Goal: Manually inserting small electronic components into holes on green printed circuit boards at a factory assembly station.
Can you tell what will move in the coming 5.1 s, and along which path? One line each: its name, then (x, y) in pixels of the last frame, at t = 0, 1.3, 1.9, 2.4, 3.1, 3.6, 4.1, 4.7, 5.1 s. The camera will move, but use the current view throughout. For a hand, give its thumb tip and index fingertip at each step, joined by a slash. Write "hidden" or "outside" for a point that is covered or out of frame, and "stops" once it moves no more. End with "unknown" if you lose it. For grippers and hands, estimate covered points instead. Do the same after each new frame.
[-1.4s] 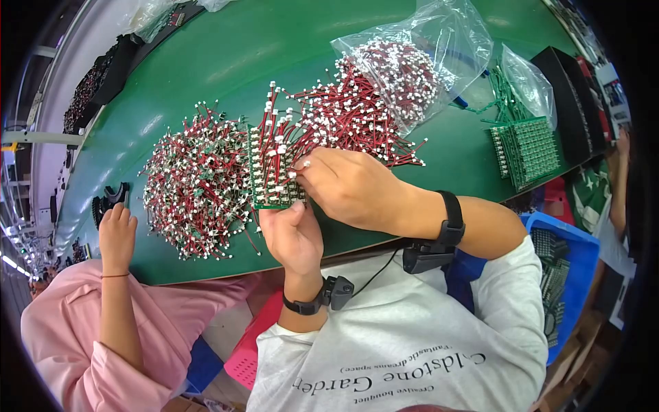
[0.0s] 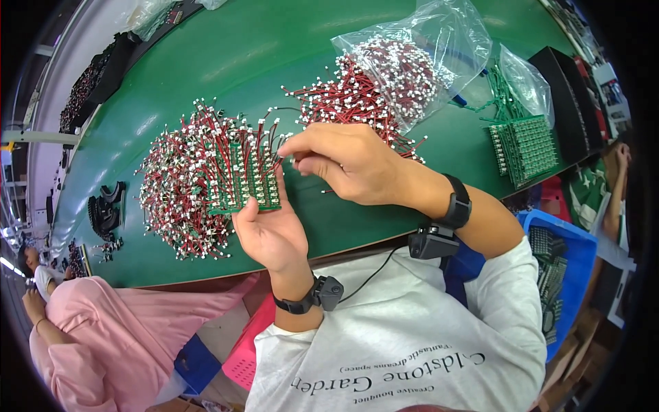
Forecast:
green circuit board panel with red wires: (244, 177) (274, 171) (272, 171) (274, 168) (239, 176) (248, 177) (274, 184) (277, 184) (285, 187)
red wires with white connectors: (291, 161) (298, 169) (296, 167) (299, 167) (301, 176) (291, 174) (294, 194) stops
left hand: (250, 202)/(237, 167) (287, 201)/(268, 161) (284, 204)/(271, 163) (285, 201)/(272, 162) (246, 202)/(230, 167) (232, 209)/(232, 166) (210, 227)/(237, 149) (218, 220)/(247, 146) (229, 218)/(252, 150)
right hand: (304, 168)/(288, 152) (311, 190)/(308, 183) (312, 189)/(311, 180) (314, 184)/(315, 178) (317, 187)/(315, 175) (311, 194)/(302, 185) (304, 201)/(300, 190) (308, 202)/(308, 192) (313, 202)/(307, 190)

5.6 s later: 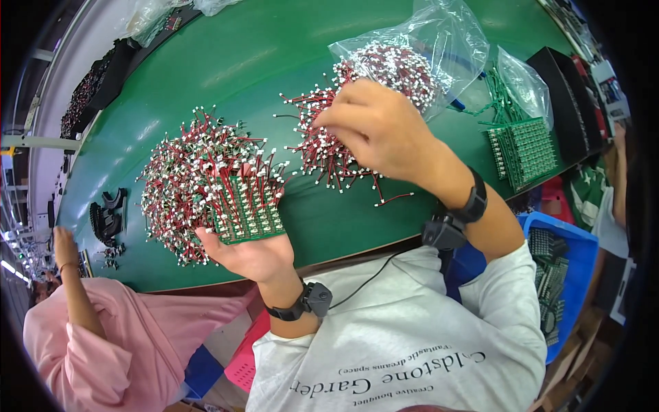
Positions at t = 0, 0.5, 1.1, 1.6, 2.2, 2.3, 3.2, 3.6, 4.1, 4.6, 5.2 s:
green circuit board panel with red wires: (246, 208) (256, 203) (259, 198) (262, 194) (265, 196) (265, 194) (273, 193) (288, 190) (286, 193) (256, 197) (254, 202)
red wires with white connectors: (312, 129) (308, 137) (309, 156) (311, 157) (303, 172) (302, 179) (304, 209) (310, 203) (309, 209) (316, 174) (311, 200)
right hand: (331, 142)/(322, 128) (321, 142)/(314, 130) (313, 157)/(305, 149) (319, 156)/(312, 153) (310, 166)/(308, 166) (309, 177)/(303, 174) (313, 216)/(310, 210) (323, 215)/(321, 205) (321, 208)/(317, 202) (314, 193)/(295, 164) (316, 209)/(289, 183)

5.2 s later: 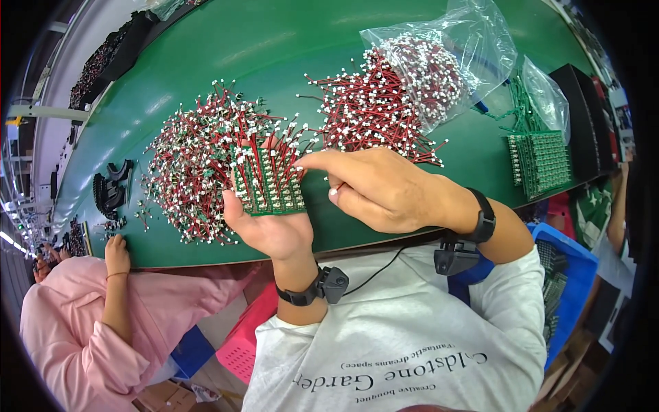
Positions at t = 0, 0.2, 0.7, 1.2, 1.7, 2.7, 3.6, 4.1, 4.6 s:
green circuit board panel with red wires: (269, 182) (268, 182) (281, 181) (283, 176) (285, 174) (248, 187) (280, 179) (289, 178) (284, 181)
red wires with white connectors: (331, 185) (326, 190) (314, 174) (321, 164) (323, 168) hidden hidden hidden hidden
left hand: (221, 197)/(241, 145) (219, 196)/(242, 143) (231, 197)/(256, 138) (241, 199)/(259, 136) (241, 194)/(257, 131) (206, 212)/(217, 153) (226, 213)/(246, 138) (248, 196)/(261, 134) (241, 205)/(251, 138)
right hand: (334, 195)/(309, 166) (337, 194)/(326, 179) (323, 193)/(320, 180) (323, 181)/(325, 168) (324, 183)/(323, 170) (330, 181)/(328, 174) (325, 187)/(323, 175) (328, 191)/(323, 181) (325, 188)/(319, 174)

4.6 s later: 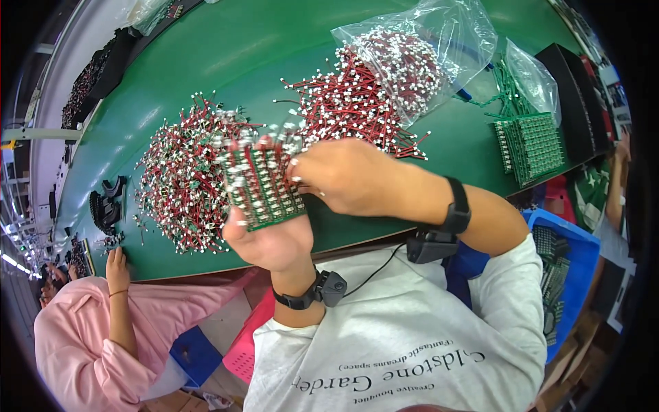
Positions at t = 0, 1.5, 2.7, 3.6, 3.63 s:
red wires with white connectors: (305, 185) (290, 176) (297, 177) (295, 179) (291, 178)
left hand: (223, 215)/(229, 148) (225, 219)/(227, 155) (233, 214)/(235, 149) stops
right hand: (306, 191)/(299, 179) (302, 200)/(296, 191) (308, 205)/(308, 194) stops

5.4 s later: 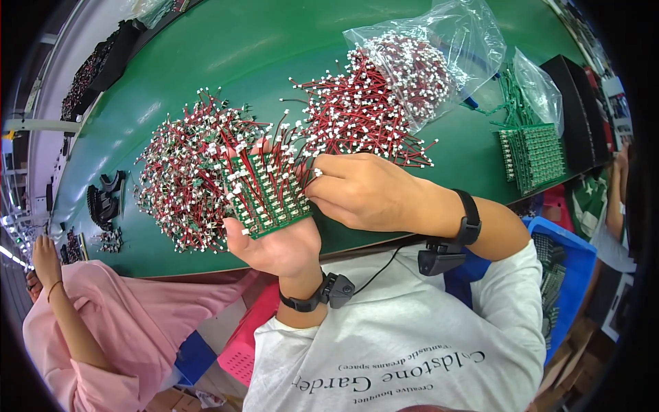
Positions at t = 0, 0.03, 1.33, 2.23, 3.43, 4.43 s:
green circuit board panel with red wires: (268, 193) (268, 192) (276, 191) (248, 197) (270, 186) (280, 179)
red wires with white connectors: hidden hidden hidden (304, 152) (306, 201) (306, 192)
left hand: (218, 226)/(231, 154) (220, 225)/(232, 154) (247, 218)/(252, 150) (208, 219)/(219, 159) (250, 205)/(246, 152) (269, 195)/(252, 142)
right hand: (320, 202)/(316, 195) (321, 202)/(317, 195) (319, 207)/(316, 198) (317, 156)/(309, 146) (315, 210)/(306, 198) (325, 204)/(327, 198)

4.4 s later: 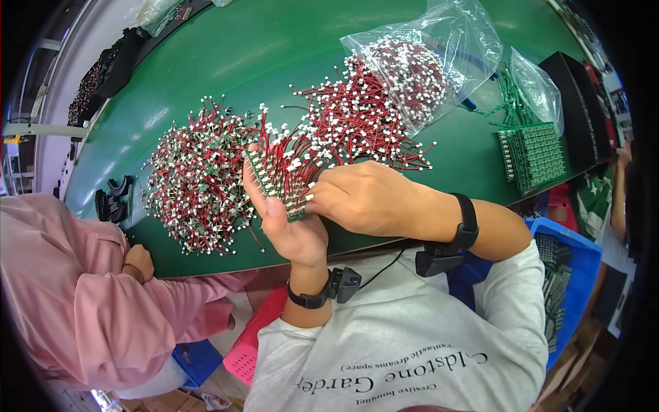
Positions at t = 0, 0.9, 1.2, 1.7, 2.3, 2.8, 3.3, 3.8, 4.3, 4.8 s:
green circuit board panel with red wires: (280, 184) (284, 185) (285, 184) (274, 189) (259, 198) (265, 198) (272, 194) (279, 192) (219, 224) (206, 240)
red wires with white connectors: (306, 197) (311, 195) (313, 204) (307, 199) (304, 192) (308, 192) (303, 193) (318, 208) hidden hidden
left hand: (269, 200)/(253, 149) (265, 201)/(260, 149) (268, 200)/(263, 149) (237, 217)/(249, 149) (221, 229)/(229, 159) (235, 228)/(233, 161) (248, 220)/(238, 156) (266, 217)/(252, 151) (184, 255)/(178, 196) (179, 273)/(170, 211)
right hand: (324, 208)/(326, 202) (327, 213)/(321, 203) (327, 212)/(319, 201) (318, 202)/(305, 187) (314, 215)/(310, 205) (318, 211)/(311, 202) (320, 213)/(312, 205) (330, 211)/(318, 206) (337, 172)/(329, 165) (334, 182)/(334, 172)

